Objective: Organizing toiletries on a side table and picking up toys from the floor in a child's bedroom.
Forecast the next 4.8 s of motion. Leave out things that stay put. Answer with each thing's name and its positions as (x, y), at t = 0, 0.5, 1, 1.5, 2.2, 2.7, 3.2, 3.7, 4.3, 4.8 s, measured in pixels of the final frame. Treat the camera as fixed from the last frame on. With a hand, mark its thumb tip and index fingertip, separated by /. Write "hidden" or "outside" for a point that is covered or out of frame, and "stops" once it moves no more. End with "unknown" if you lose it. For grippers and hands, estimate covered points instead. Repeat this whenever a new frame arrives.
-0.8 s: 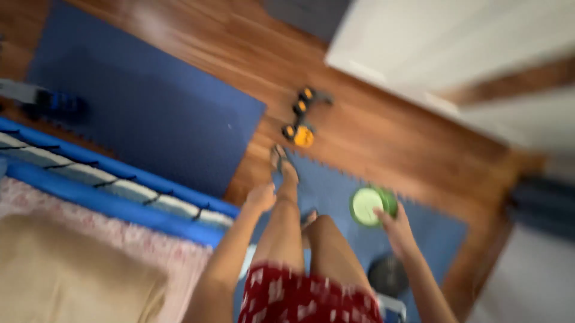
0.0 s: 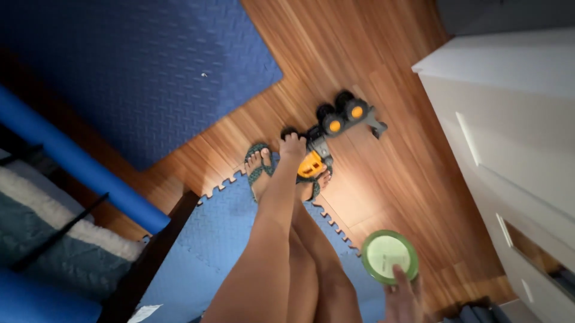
round green jar: (389, 257) (378, 212) hidden hidden hidden hidden hidden hidden hidden hidden
yellow and black toy truck: (325, 141) (134, 125) hidden hidden hidden hidden hidden hidden hidden hidden
left hand: (301, 146)/(301, 133) (220, 124)/(209, 104) outside unknown
right hand: (396, 270)/(406, 259) (403, 234)/(410, 194) unknown

